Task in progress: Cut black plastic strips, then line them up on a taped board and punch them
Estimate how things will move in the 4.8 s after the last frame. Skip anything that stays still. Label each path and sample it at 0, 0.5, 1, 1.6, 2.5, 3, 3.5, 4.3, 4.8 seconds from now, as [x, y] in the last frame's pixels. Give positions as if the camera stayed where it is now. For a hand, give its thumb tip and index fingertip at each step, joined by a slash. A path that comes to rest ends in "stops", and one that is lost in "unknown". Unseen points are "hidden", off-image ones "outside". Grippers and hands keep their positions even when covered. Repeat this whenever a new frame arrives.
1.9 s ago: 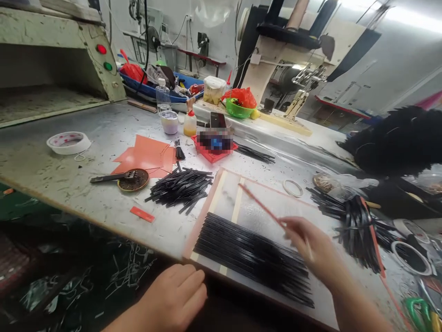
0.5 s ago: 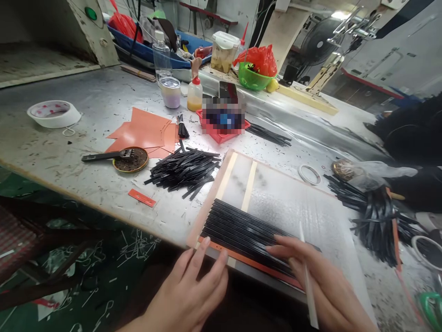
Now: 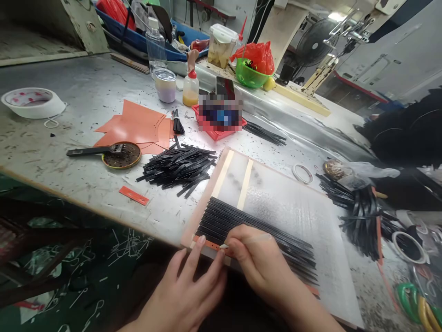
long orange template strip: [217, 247] [215, 247] [245, 259] [249, 216] [231, 207] [225, 205] [247, 215] [215, 192] [209, 229]
white marking pen: [249, 241] [250, 245] [292, 237] [301, 237] hidden hidden [272, 229] [261, 244] [292, 258]
left hand: [214, 304]/[226, 273] [216, 302]/[228, 272] [215, 300]/[231, 271] [247, 280]/[247, 222] [246, 280]/[250, 217] [250, 276]/[248, 218] [246, 282]/[246, 223] [229, 219]/[224, 221] [214, 196]/[220, 186]
right hand: [232, 238]/[228, 252] [229, 243]/[225, 253] [265, 230]/[252, 235] [280, 227]/[266, 221] [241, 192]/[235, 202] [237, 193]/[233, 204] [267, 223]/[255, 220] [247, 241]/[243, 245] [279, 247]/[272, 243]

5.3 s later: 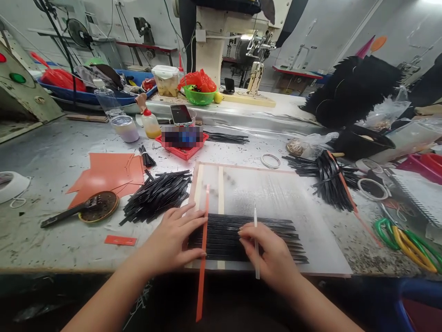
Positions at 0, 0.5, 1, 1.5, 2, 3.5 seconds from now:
white marking pen: [256, 243] [256, 241] [259, 240] [260, 240] [238, 224] hidden
right hand: [247, 238]/[240, 237] [243, 238]/[236, 237] [246, 234]/[238, 234] [245, 233]/[234, 227] [224, 217]/[222, 221] [233, 298]/[207, 299]

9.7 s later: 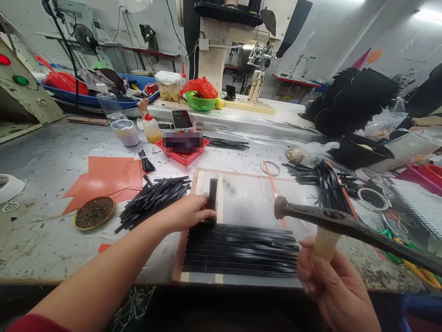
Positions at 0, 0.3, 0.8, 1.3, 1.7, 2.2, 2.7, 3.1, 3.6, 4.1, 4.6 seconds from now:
dark metal punch: [212, 198] [212, 198] [214, 199] [214, 209] [199, 194] [213, 207] [206, 202] [211, 203] [211, 204] [214, 205] [212, 219]
wooden-handled hammer: [329, 235] [325, 235] [310, 235] [299, 218] [290, 204] [248, 226] [261, 217] [272, 217] [275, 212] [276, 210] [259, 197]
left hand: [215, 212]/[207, 214] [215, 213]/[208, 214] [215, 215]/[207, 217] [214, 222]/[210, 225] [209, 207]/[206, 210] [214, 220]/[212, 219] [211, 216]/[206, 217] [214, 218]/[210, 217] [214, 219]/[210, 218] [214, 220]/[208, 221] [214, 227]/[211, 228]
right hand: [317, 255]/[304, 245] [314, 255]/[300, 244] [299, 252]/[288, 243] unknown

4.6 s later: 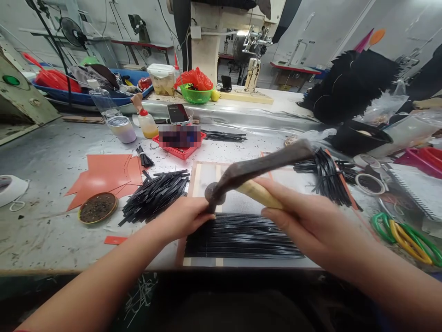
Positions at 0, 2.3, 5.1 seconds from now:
dark metal punch: [210, 208] [197, 197] [257, 139]
wooden-handled hammer: [251, 183] [371, 168] hidden
left hand: [212, 216]/[209, 217] [204, 204]/[200, 211] [262, 141]/[263, 141]
right hand: [282, 217]/[260, 187] [372, 194]/[367, 171] unknown

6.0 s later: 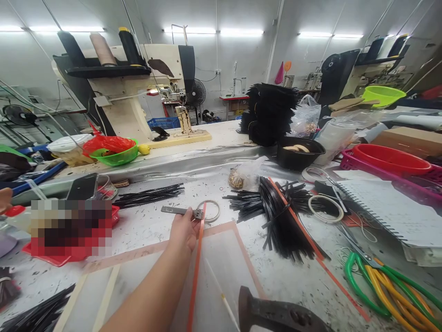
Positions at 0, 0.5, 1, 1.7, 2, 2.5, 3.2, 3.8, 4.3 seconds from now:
dark metal punch: [182, 211] outside outside outside outside outside outside outside outside
left hand: [190, 208]/[191, 208] [45, 297]/[46, 301] outside outside outside outside outside outside outside

